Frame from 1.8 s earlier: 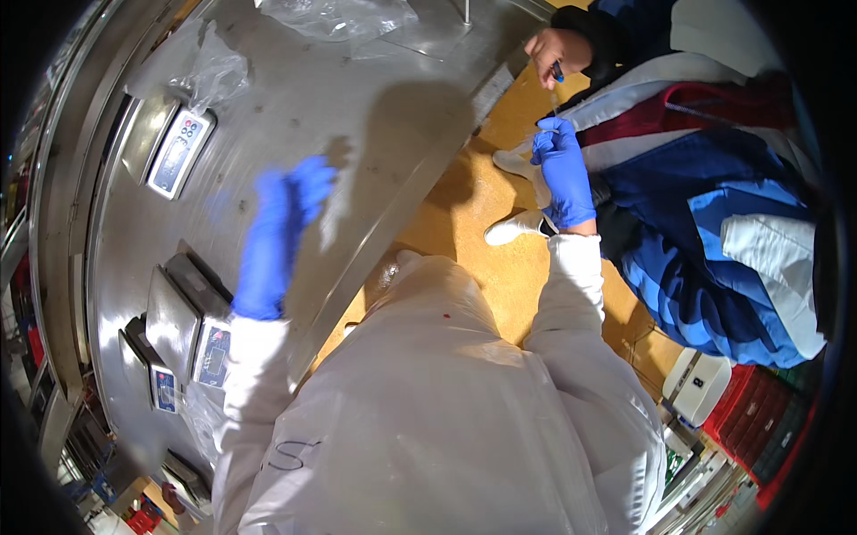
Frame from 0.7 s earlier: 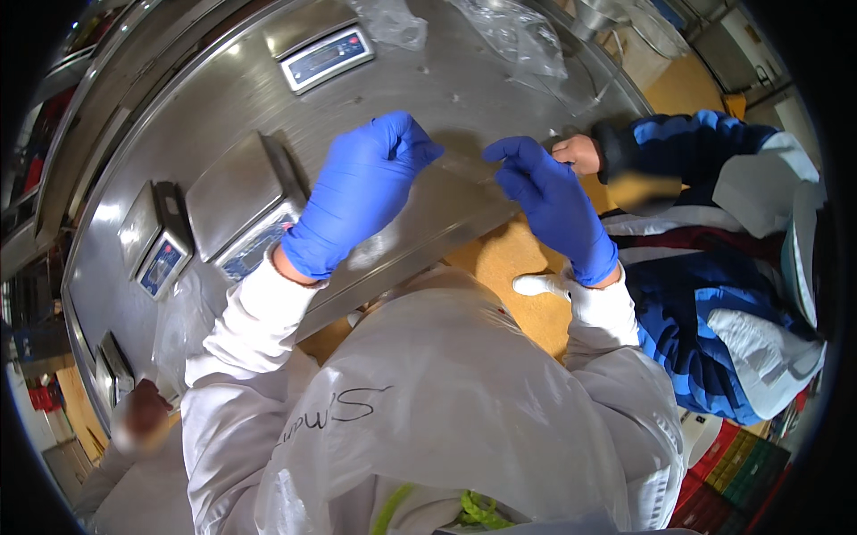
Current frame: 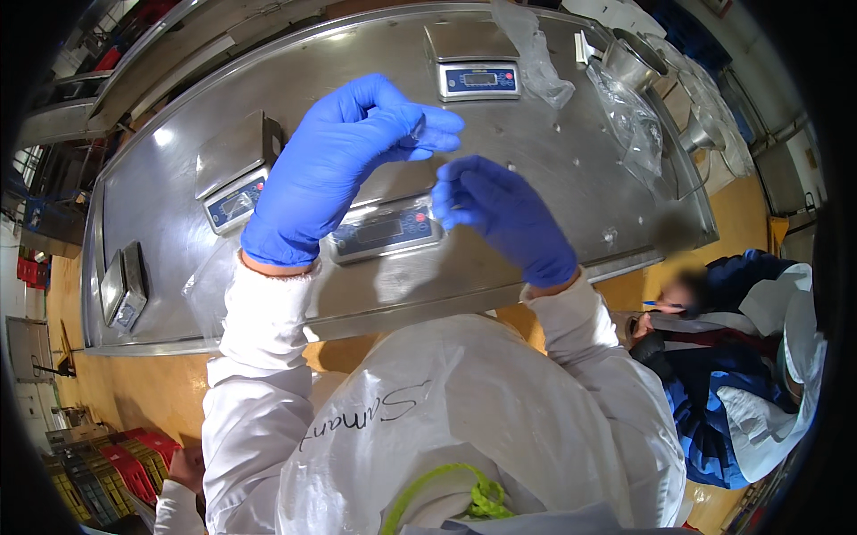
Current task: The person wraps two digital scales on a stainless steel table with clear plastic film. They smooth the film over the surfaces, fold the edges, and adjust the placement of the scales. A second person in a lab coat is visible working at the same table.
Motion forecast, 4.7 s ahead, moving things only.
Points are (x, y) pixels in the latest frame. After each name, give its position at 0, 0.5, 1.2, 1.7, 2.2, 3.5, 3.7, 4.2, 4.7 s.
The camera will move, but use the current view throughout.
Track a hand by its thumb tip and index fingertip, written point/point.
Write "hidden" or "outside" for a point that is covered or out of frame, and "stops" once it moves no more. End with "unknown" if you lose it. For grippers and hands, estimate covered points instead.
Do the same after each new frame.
clear tape strip: (420, 131) (268, 132) (270, 132) (312, 152) (332, 153) (303, 195) (277, 184) (273, 176) (320, 150)
left hand: (412, 104)/(410, 126) (235, 116)/(255, 134) (235, 120)/(251, 131) (264, 145)/(273, 155) (273, 176)/(281, 185) (261, 194)/(263, 204) (250, 209)/(254, 211) (271, 202)/(278, 208) (316, 172)/(324, 182)
right hand: (468, 180)/(445, 170) (343, 166)/(318, 152) (328, 146)/(307, 149) (350, 152)/(354, 151) (377, 135)/(380, 136) (346, 186)/(346, 192) (302, 156)/(308, 159) (270, 149)/(280, 143) (317, 131)/(326, 122)

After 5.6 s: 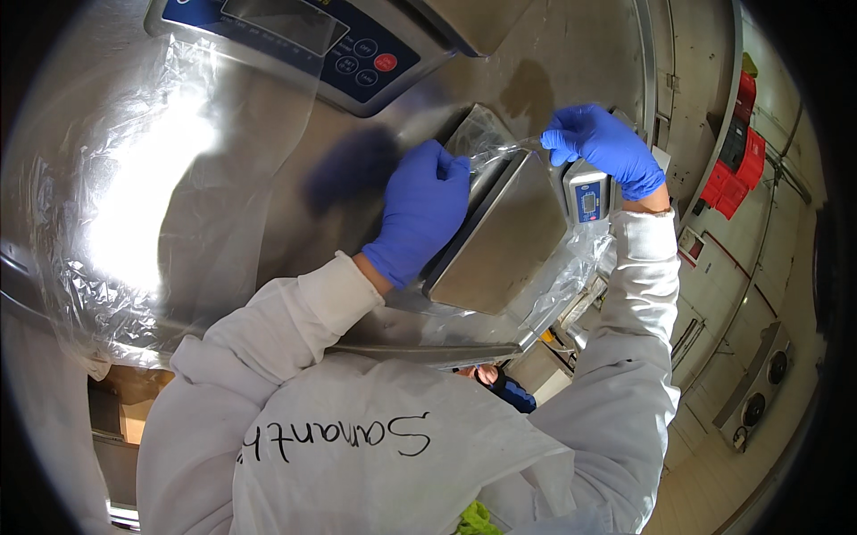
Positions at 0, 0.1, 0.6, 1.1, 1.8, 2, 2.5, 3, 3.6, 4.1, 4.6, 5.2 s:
clear tape strip: (506, 148) (506, 148) (504, 151) (501, 150) (468, 177) hidden hidden hidden hidden hidden hidden hidden
left hand: (463, 162)/(445, 173) (464, 162)/(448, 172) (467, 165)/(451, 172) (464, 162)/(436, 161) (405, 271)/(406, 229) (405, 311)/(400, 251) (376, 317)/(372, 276) (438, 243)/(440, 183) (473, 386)/(499, 344) (496, 365)/(490, 354) (502, 381)/(495, 357) (493, 388)/(487, 368)
right hand: (542, 136)/(548, 144) (544, 138)/(551, 146) (528, 146)/(531, 153) (526, 148)/(527, 153) (499, 164)/(498, 151) (469, 197)/(467, 176) (408, 293)/(399, 258) (396, 350)/(410, 342) (468, 396)/(479, 377) (458, 365)/(458, 352) (464, 349)/(464, 336) (478, 365)/(477, 362)

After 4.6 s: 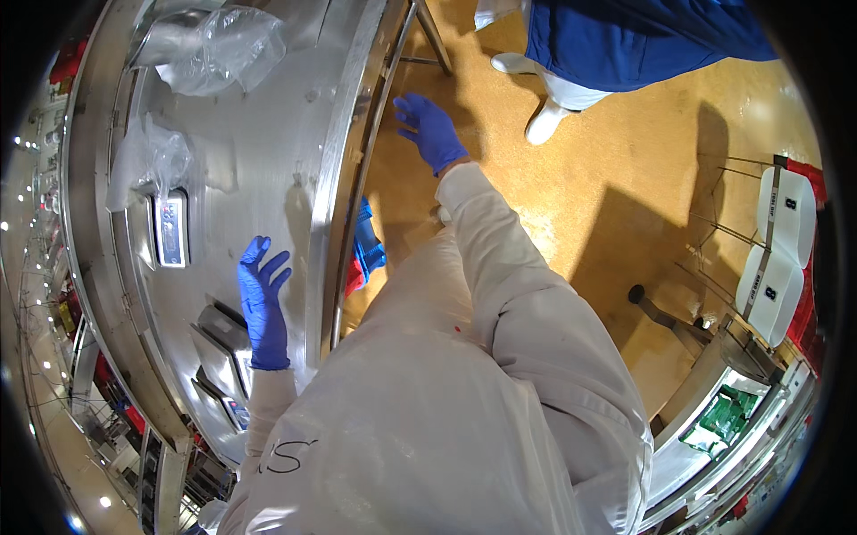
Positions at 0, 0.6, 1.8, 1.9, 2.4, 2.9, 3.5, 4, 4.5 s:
clear tape strip: hidden (398, 54) (206, 358) (212, 354) (188, 338) (222, 333) (258, 328) (267, 341) (273, 351)
left hand: (240, 265)/(258, 238) (265, 250)/(281, 225) (223, 358)/(218, 348) (235, 353)/(232, 342) (191, 347)/(193, 328) (195, 344)/(197, 334) (278, 346)/(281, 346) (288, 357)/(289, 356) (268, 370)/(267, 371)
right hand: (412, 94)/(402, 95) (411, 62)/(410, 64) (183, 363)/(186, 356) (174, 358)/(180, 353) (158, 323)/(169, 310) (172, 305)/(165, 316) (232, 310)/(233, 310) (251, 322)/(250, 322) (278, 333)/(283, 330)

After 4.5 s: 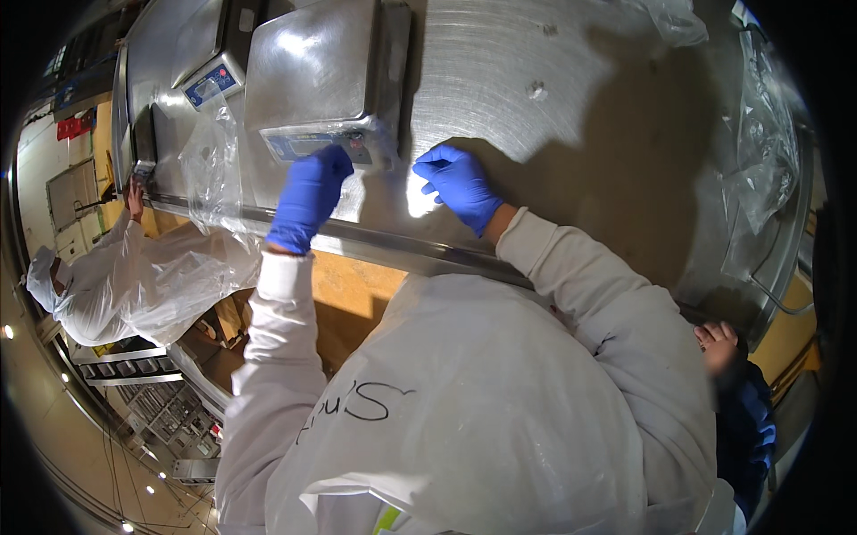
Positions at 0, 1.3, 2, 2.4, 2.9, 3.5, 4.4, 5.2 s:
clear tape strip: (383, 163) (374, 143) hidden hidden hidden hidden hidden hidden
clear tape strip: hidden hidden hidden hidden (626, 286) (584, 246) (439, 143) (437, 104)
left hand: (348, 164)/(345, 161) (324, 135)/(317, 138) (412, 162)/(412, 124) (486, 170)/(515, 137) (488, 184)/(519, 148) (675, 355)/(676, 347) (414, 165)/(421, 154) (400, 159)/(399, 139)
right hand: (416, 167)/(418, 167) (406, 150)/(414, 137) (619, 329)/(596, 319) (626, 284)/(630, 269) (617, 301)/(613, 290) (672, 374)/(664, 371) (470, 92)/(477, 94) (508, 80)/(502, 79)

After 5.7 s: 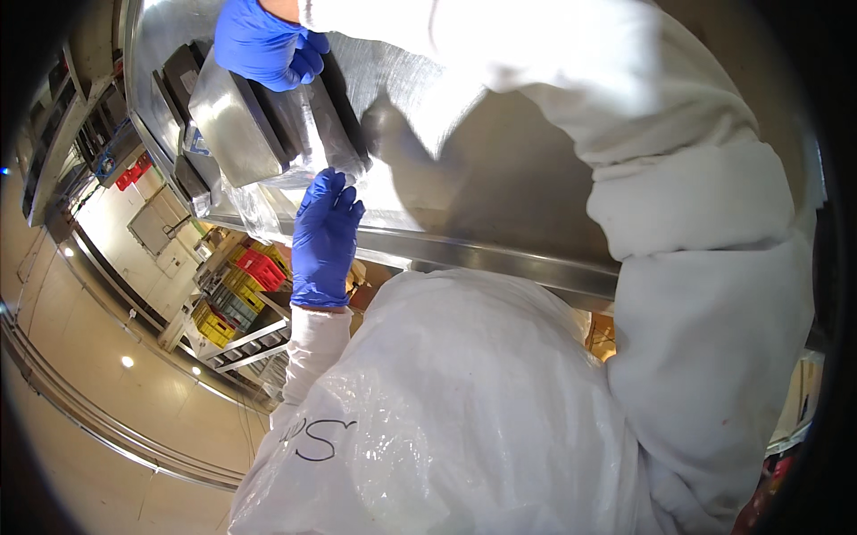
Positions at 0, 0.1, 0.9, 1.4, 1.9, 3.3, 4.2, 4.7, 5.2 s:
clear tape strip: (309, 128) (299, 130) (292, 126) (323, 76) (284, 76) (285, 129) (273, 138) (276, 137) (282, 124)
left hand: (319, 192)/(323, 174) (309, 191)/(313, 174) (308, 177)/(312, 165) (303, 129)/(266, 92) (295, 120)/(305, 96) (309, 185)/(313, 171) (285, 189)/(294, 177) (288, 177)/(296, 170) (303, 172)/(303, 174)
right hand: (339, 75)/(340, 64) (308, 75)/(308, 64) (304, 65)/(302, 54) (380, 45)/(372, 36) (395, 34)/(380, 28) (282, 88)/(263, 80) (254, 84)/(249, 74) (253, 74)/(249, 65) (286, 89)/(268, 80)

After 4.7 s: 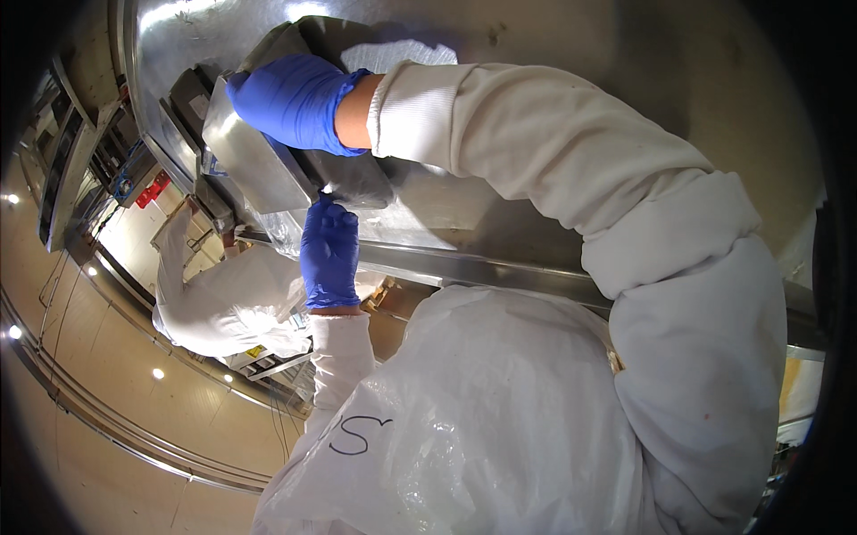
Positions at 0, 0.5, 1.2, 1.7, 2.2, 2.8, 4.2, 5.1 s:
clear tape strip: hidden hidden hidden hidden hidden hidden outside (296, 81)
left hand: (314, 203)/(321, 195) (329, 198)/(329, 200) (393, 162)/(323, 157) (407, 186)/(341, 188) (635, 388)/(617, 366) (652, 403)/(664, 389) (501, 521)/(541, 524) (344, 139)/(354, 114)
right hand: (264, 106)/(259, 96) (301, 119)/(282, 111) (335, 105)/(317, 56) (735, 362)/(735, 335) (744, 279)/(755, 266) (777, 243)/(782, 228) outside (213, 24)/(237, 0)

